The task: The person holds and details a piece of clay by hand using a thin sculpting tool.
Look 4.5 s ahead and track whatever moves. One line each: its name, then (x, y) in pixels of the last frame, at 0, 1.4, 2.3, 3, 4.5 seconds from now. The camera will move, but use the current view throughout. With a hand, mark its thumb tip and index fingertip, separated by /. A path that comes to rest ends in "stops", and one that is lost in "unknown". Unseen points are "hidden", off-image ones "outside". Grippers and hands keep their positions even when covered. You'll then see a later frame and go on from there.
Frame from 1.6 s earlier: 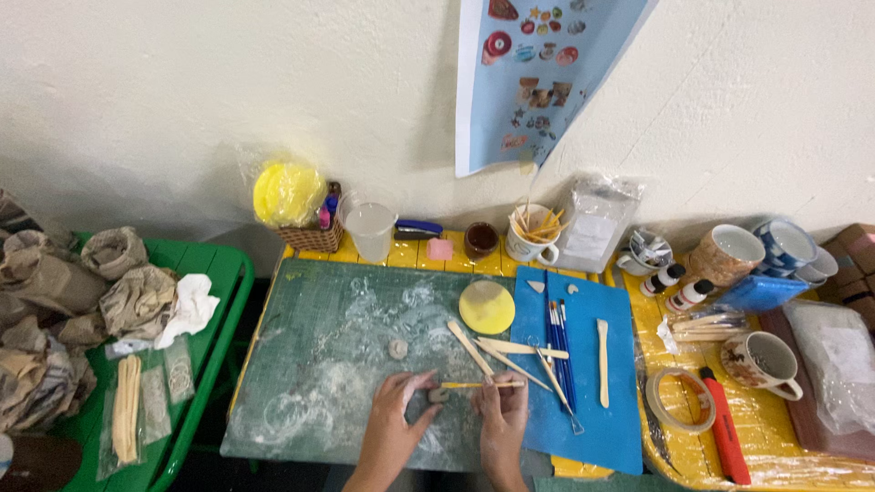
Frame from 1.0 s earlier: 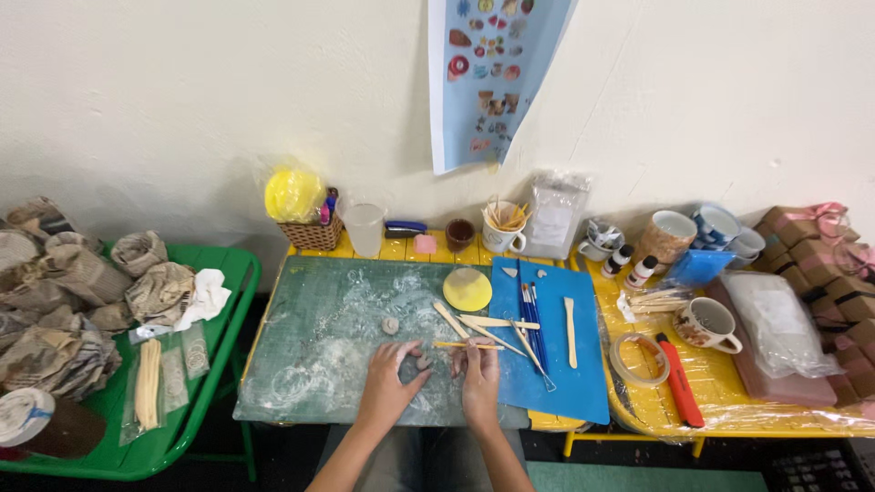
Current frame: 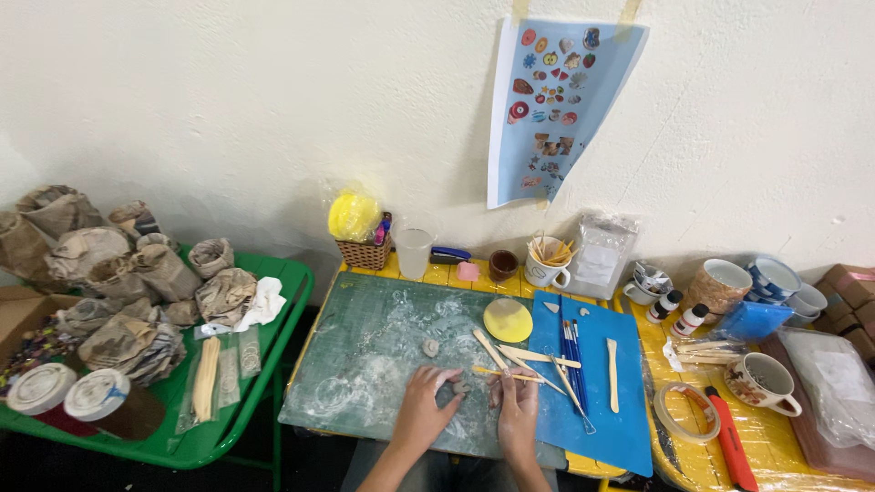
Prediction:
thin yellow sculpting tool: (509, 374) (552, 313) (527, 456) (521, 460) (498, 470)
small gray two-eared clay piece: (459, 388) hidden (464, 425) (461, 427) (463, 433)
left hand: (460, 397)/(459, 371) (486, 486)/(491, 460) (464, 438)/(465, 408) (463, 438)/(464, 409) (468, 450)/(459, 418)
right hand: (508, 374)/(507, 374) (542, 315)/(539, 318) (529, 452)/(533, 455) (525, 452)/(530, 453) (500, 482)/(501, 461)

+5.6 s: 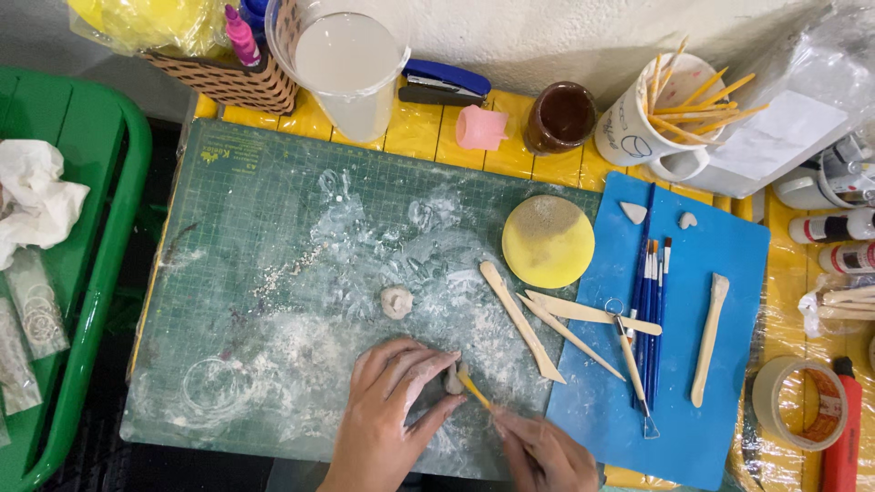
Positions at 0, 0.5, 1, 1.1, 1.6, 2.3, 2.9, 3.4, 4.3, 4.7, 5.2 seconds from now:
thin yellow sculpting tool: (500, 420) (505, 424) (514, 417) (531, 414) (501, 406) (496, 412) (500, 409) (498, 410) (494, 418) (530, 411) (519, 412)
small gray two-eared clay piece: (455, 380) (456, 372) (458, 366) (460, 367) (461, 365) (461, 364) (460, 367) (462, 366) (464, 364) (465, 363) (468, 370)
left hand: (460, 401)/(452, 352) (456, 399)/(454, 347) (454, 392)/(455, 343) (457, 387)/(457, 345) (456, 387)/(444, 327) (452, 385)/(441, 338) (454, 388)/(444, 341) (453, 385)/(443, 343) (453, 389)/(447, 343) stops
right hand: (505, 426)/(510, 414) (500, 427)/(504, 411) (523, 422)/(518, 412) (539, 414)/(530, 403) (510, 411)/(502, 392) (499, 423)/(492, 395) (506, 420)/(498, 390) (503, 419)/(493, 388) (505, 431)/(494, 398) (545, 419)/(537, 397) (527, 419)/(521, 393)

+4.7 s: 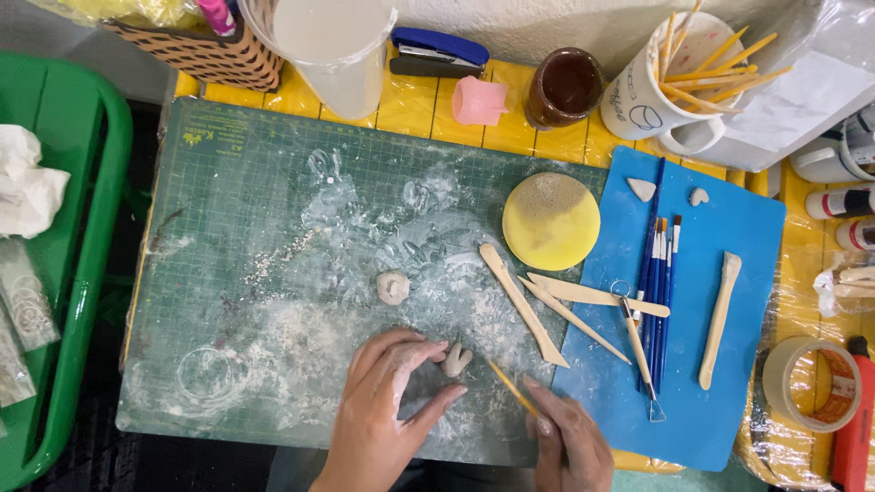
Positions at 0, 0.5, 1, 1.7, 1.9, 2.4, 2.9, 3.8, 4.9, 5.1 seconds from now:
thin yellow sculpting tool: (526, 405) (515, 405) (508, 406) (505, 406) (503, 410) (506, 418) (503, 422) (517, 446) (535, 428) (533, 427)
left hand: (457, 393)/(439, 344) (457, 392)/(440, 345) (450, 386)/(438, 348) (453, 387)/(439, 353) (453, 387)/(439, 356) (451, 386)/(436, 356) (448, 387)/(437, 355) (474, 414)/(473, 399) (466, 384)/(460, 364) (464, 383)/(459, 365)
right hand: (542, 412)/(534, 390) (523, 411)/(518, 387) (521, 411)/(517, 391) (516, 418)/(511, 386) (510, 421)/(505, 388) (509, 424)/(506, 399) (508, 425)/(502, 401) (541, 448)/(526, 438) (551, 424)/(544, 413) (545, 425)/(540, 413)

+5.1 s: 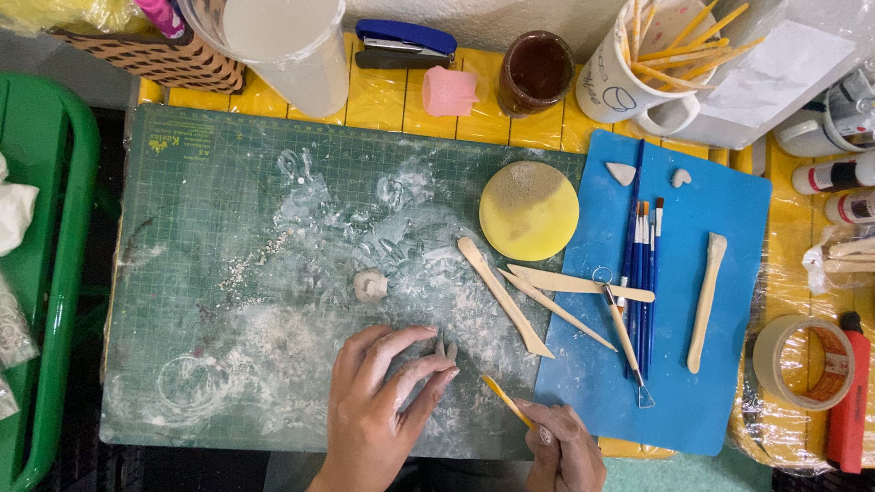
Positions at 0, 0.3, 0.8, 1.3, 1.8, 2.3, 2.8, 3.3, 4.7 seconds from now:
thin yellow sculpting tool: (524, 418) (521, 418) (521, 417) (522, 418) (524, 413) (545, 413) (484, 426) (475, 415) (486, 421)
left hand: (448, 377)/(442, 359) (447, 377)/(449, 362) (451, 418)/(446, 363) (426, 385)/(445, 359) (462, 383)/(436, 338) (453, 377)/(431, 336) (444, 399)/(418, 347) stops
right hand: (536, 416)/(531, 404) (534, 416)/(528, 402) (535, 416)/(530, 404) (535, 416)/(528, 405) (528, 413)/(535, 398) (544, 421)/(550, 420) (476, 441)/(496, 434) (477, 443)/(496, 440) (494, 447)/(502, 444)

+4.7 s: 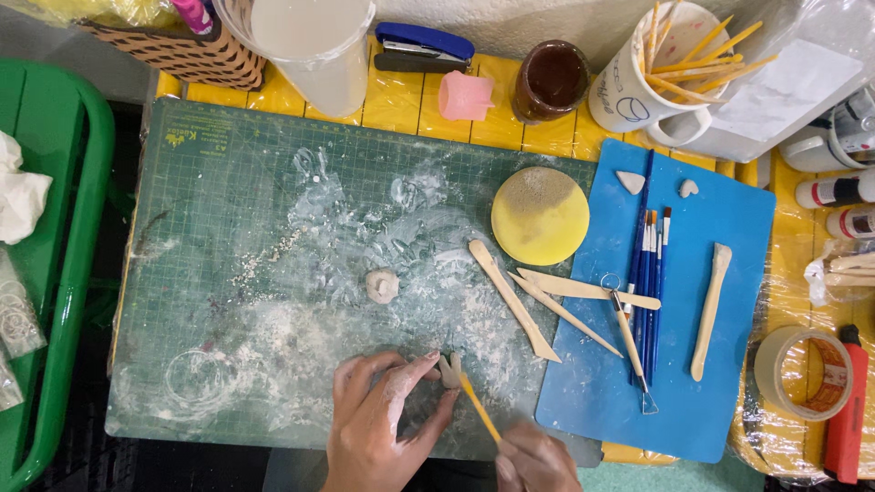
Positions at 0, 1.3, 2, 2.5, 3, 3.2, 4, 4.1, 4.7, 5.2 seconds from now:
thin yellow sculpting tool: (488, 424) (550, 428) (529, 422) (521, 419) (513, 415) (513, 416) (529, 414) (526, 412) (556, 394) (570, 414)
small gray two-eared clay piece: (450, 372) (466, 385) (466, 387) (466, 387) (466, 387) (467, 387) (468, 387) (468, 387) (472, 390) (476, 391)
left hand: (446, 398)/(429, 351) (456, 404)/(451, 360) (460, 407)/(457, 354) (462, 408)/(457, 354) (462, 406)/(459, 355) (463, 405)/(460, 357) (462, 407)/(457, 354) (464, 408)/(457, 354) (471, 413)/(458, 356) (509, 448)/(497, 412)
right hand: (496, 450)/(504, 447) (561, 433)/(561, 413) (527, 433)/(527, 406) (507, 423)/(515, 403) (496, 408)/(510, 403) (495, 409)/(507, 404) (524, 415)/(520, 397) (520, 414)/(519, 398) (563, 395)/(544, 386) (605, 401)/(575, 403)

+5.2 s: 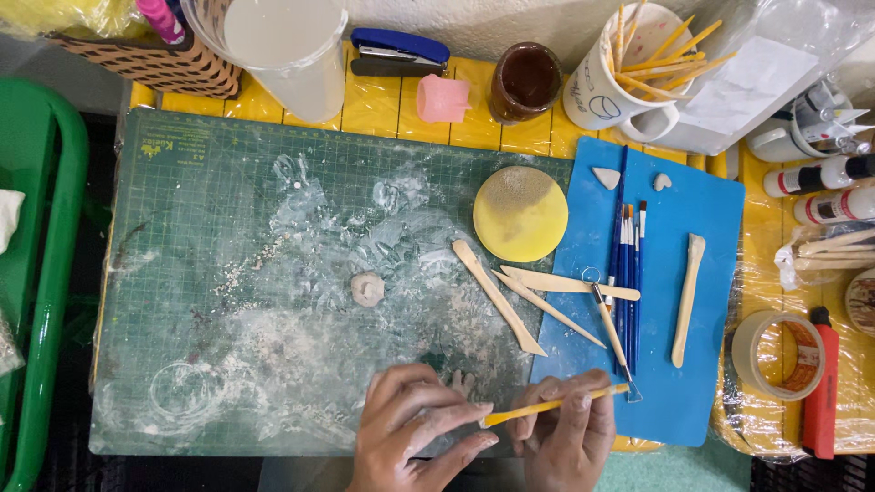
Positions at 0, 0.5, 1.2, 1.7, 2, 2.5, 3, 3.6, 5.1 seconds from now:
thin yellow sculpting tool: (554, 405) (551, 437) (565, 427) (561, 428) stops
small gray two-eared clay piece: (461, 384) (461, 384) (461, 384) (461, 384) (461, 384) (461, 384) (461, 384) (461, 384) (480, 392)
left hand: (494, 440)/(482, 406) (488, 456)/(478, 447) (449, 423)/(448, 404) (452, 417)/(445, 404) (443, 420)/(439, 408) (447, 416)/(442, 399) (443, 447)/(441, 400) (442, 461)/(449, 409) (470, 416)/(463, 374)
right hand: (586, 389)/(558, 394) (579, 419)/(558, 425) (600, 420)/(584, 420) (593, 425)/(582, 421) (592, 426)/(580, 421) (591, 430)/(578, 421) (593, 431)/(576, 420) (590, 430)/(575, 419) (562, 429)/(554, 414)

